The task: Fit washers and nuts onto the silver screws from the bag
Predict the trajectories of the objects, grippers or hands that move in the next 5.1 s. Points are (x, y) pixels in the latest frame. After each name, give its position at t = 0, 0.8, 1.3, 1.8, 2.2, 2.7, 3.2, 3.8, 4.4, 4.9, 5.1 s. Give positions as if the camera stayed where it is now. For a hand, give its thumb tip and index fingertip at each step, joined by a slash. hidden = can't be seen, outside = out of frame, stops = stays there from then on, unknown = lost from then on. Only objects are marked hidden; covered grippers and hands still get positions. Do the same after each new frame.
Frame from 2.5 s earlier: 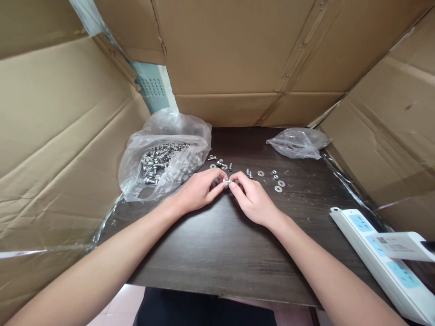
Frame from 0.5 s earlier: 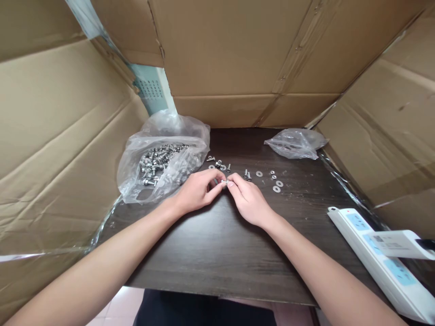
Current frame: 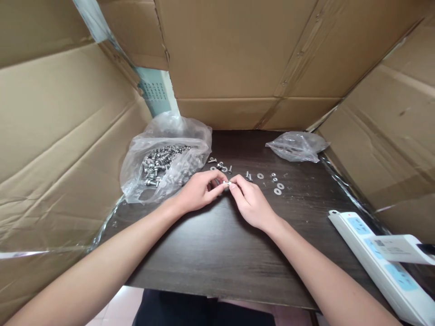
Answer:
left hand: (228, 186)/(227, 185) (226, 186)/(226, 185) (227, 185)/(227, 185) (226, 189)/(226, 189) (226, 189)/(227, 189) (226, 190)/(227, 189) (226, 190)/(226, 191) (226, 191)/(226, 189) (226, 189)/(223, 191) (227, 190)/(219, 195) (227, 191)/(219, 194)

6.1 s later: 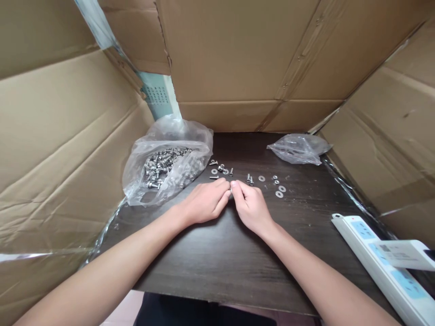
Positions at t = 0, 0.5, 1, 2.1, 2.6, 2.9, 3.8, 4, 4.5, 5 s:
left hand: (230, 193)/(227, 197) (228, 190)/(222, 198) (229, 190)/(224, 198) (226, 184)/(219, 195) (227, 192)/(222, 198) (229, 193)/(223, 198) (228, 191)/(222, 198) (228, 190)/(222, 197) (228, 191)/(221, 198) (230, 193)/(223, 199)
right hand: (232, 182)/(239, 199) (232, 186)/(236, 197) (232, 185)/(237, 197) (236, 189)/(229, 185) (232, 188)/(235, 196) (231, 185)/(239, 201) (231, 187)/(232, 196) (232, 192)/(229, 189) (232, 190)/(231, 192) (232, 185)/(239, 199)

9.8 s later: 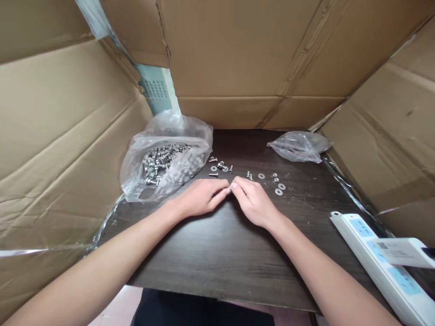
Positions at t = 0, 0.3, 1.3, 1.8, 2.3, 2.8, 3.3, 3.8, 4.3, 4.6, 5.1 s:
right hand: (232, 184)/(239, 196) (231, 186)/(239, 197) (231, 181)/(235, 196) (231, 186)/(233, 193) (233, 184)/(237, 194) (235, 183)/(235, 191) (234, 184)/(233, 187) (233, 183)/(235, 195) (234, 183)/(236, 194) (234, 182)/(238, 194) (231, 187)/(231, 189)

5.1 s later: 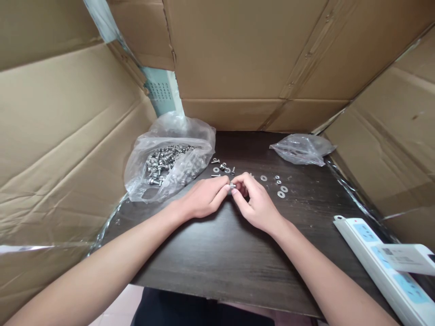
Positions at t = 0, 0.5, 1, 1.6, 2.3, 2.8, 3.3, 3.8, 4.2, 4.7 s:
right hand: (233, 189)/(233, 190) (235, 187)/(234, 192) (234, 187)/(237, 196) (234, 191)/(236, 193) (234, 192)/(236, 195) (233, 193)/(234, 192) (234, 187)/(239, 198) (233, 193)/(236, 195) stops

